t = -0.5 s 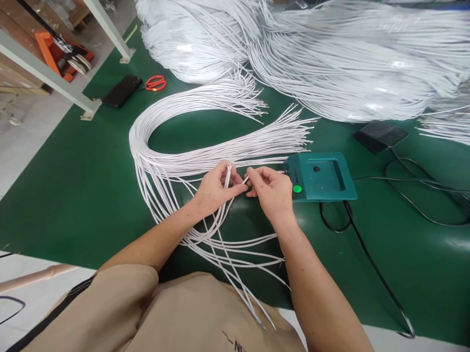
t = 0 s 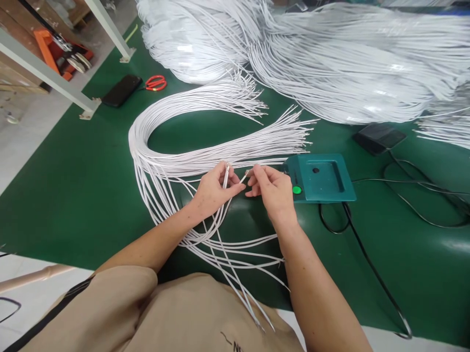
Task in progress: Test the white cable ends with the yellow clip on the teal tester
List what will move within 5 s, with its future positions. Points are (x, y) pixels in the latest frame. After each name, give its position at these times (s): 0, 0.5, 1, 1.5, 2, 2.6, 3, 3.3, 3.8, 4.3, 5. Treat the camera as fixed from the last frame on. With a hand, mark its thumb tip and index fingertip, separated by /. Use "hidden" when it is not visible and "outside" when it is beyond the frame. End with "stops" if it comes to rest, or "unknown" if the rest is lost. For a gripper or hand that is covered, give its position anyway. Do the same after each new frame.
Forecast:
yellow test clip: (263, 172) (263, 172) (263, 172) (263, 172) (263, 172) (263, 172) (252, 173) (254, 173) (257, 173) stops
left hand: (244, 186)/(231, 179) (245, 185)/(231, 178) (243, 184)/(235, 176) (240, 184)/(246, 172) (244, 183)/(245, 171) (247, 183)/(244, 170) (243, 182)/(243, 169) (246, 181)/(245, 168) (246, 180)/(245, 167) (246, 183)/(245, 170) (241, 181)/(243, 170)
right hand: (248, 167)/(247, 177) (246, 174)/(245, 176) (245, 174)/(245, 174) (246, 177)/(248, 183) (248, 176)/(245, 184) (256, 166)/(251, 171) (256, 170)/(254, 173) (259, 172)/(256, 171) (271, 173)/(264, 177) (279, 167)/(279, 157) (228, 208)/(229, 215)

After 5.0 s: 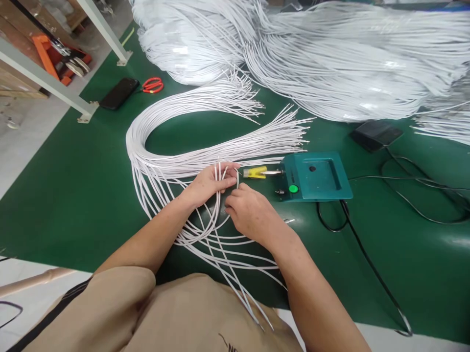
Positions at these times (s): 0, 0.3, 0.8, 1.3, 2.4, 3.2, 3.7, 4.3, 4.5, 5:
left hand: (237, 181)/(240, 170) (232, 190)/(242, 171) (232, 184)/(236, 168) (238, 189)/(226, 182) (240, 187)/(227, 181) (238, 187)/(245, 169) (240, 186)/(244, 169) (242, 182)/(245, 165) (242, 182)/(247, 164) (243, 183)/(249, 167)
right hand: (226, 208)/(227, 215) (237, 193)/(237, 207) (239, 177)/(240, 182) (244, 172)/(246, 180) (242, 173)/(243, 180) (242, 176)/(248, 180) (244, 176)/(242, 182) (264, 171)/(256, 170) (258, 171)/(245, 165) (252, 175)/(247, 178)

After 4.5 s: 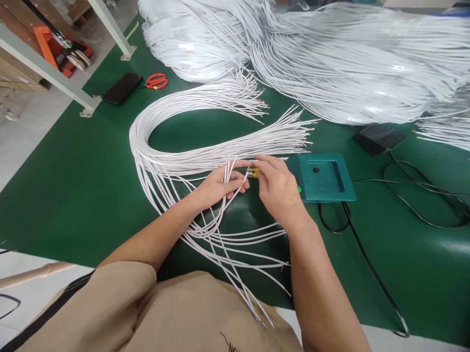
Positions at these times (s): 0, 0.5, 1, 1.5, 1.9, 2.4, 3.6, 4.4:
left hand: (247, 181)/(251, 164) (247, 182)/(254, 166) (245, 183)/(251, 167) (244, 181)/(247, 166) (244, 183)/(247, 169) (243, 181)/(242, 163) (246, 187)/(245, 174) (244, 185)/(250, 167)
right hand: (262, 171)/(250, 165) (257, 175)/(252, 177) (255, 173)/(252, 177) (272, 173)/(268, 176) (274, 169)/(270, 169) (281, 164)/(280, 154) (245, 172)/(246, 178) (248, 173)/(246, 175)

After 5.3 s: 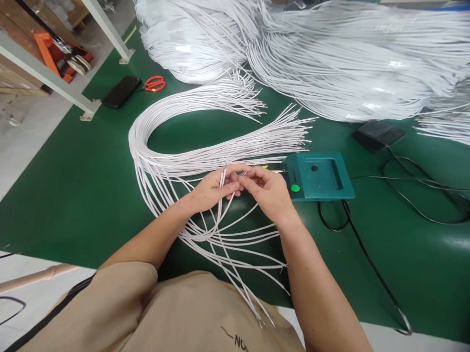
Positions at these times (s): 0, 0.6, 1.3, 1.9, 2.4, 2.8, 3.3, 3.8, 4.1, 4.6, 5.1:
yellow test clip: (263, 167) (255, 173) (260, 171) (260, 171) (260, 171) (260, 171) (260, 171) (260, 171) (260, 171) (260, 171) hidden
left hand: (242, 185)/(251, 169) (243, 179)/(244, 164) (246, 182)/(247, 168) (239, 176)/(242, 168) (249, 202)/(246, 196) (245, 189)/(248, 171) (245, 187)/(242, 169) (245, 184)/(242, 178) (242, 184)/(243, 183) (238, 182)/(239, 179) (243, 185)/(242, 182)

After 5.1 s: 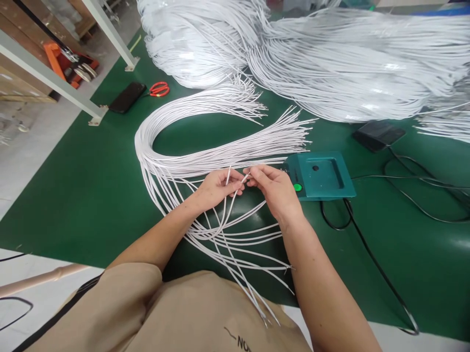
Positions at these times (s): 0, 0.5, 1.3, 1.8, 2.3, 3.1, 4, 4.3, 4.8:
left hand: (246, 185)/(244, 182) (245, 184)/(245, 173) (246, 179)/(246, 166) (247, 181)/(246, 168) (245, 180)/(244, 166) (245, 194)/(244, 190) (245, 191)/(245, 173) (246, 184)/(242, 167) (243, 187)/(250, 166)
right hand: (249, 167)/(245, 172) (248, 171)/(245, 175) (270, 171)/(265, 169) (271, 172)/(264, 176) (288, 162)/(293, 146) (238, 182)/(242, 183) (245, 171)/(248, 178) (246, 171)/(246, 175) (246, 176)/(247, 176)

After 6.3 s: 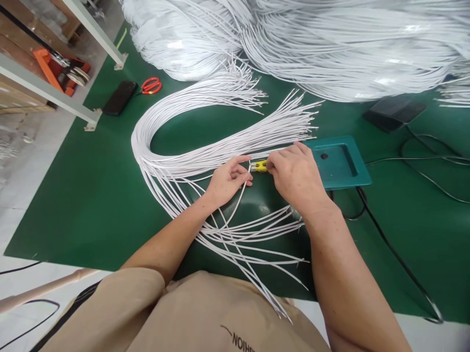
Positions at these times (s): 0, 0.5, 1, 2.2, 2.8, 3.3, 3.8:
bunch of white cables: (226, 226) (228, 228) (239, 252) (219, 277) outside stops
left hand: (250, 175)/(251, 160) (251, 178)/(251, 162) (249, 178)/(249, 161) (202, 239)/(202, 224) (216, 235)/(217, 208) (201, 154)/(191, 150) (227, 150)/(210, 125)
right hand: (276, 164)/(269, 170) (291, 154)/(296, 138) (413, 137)/(395, 134) (385, 157)/(368, 156) (385, 157)/(370, 155) (388, 155)/(371, 155) (379, 153)/(363, 155)

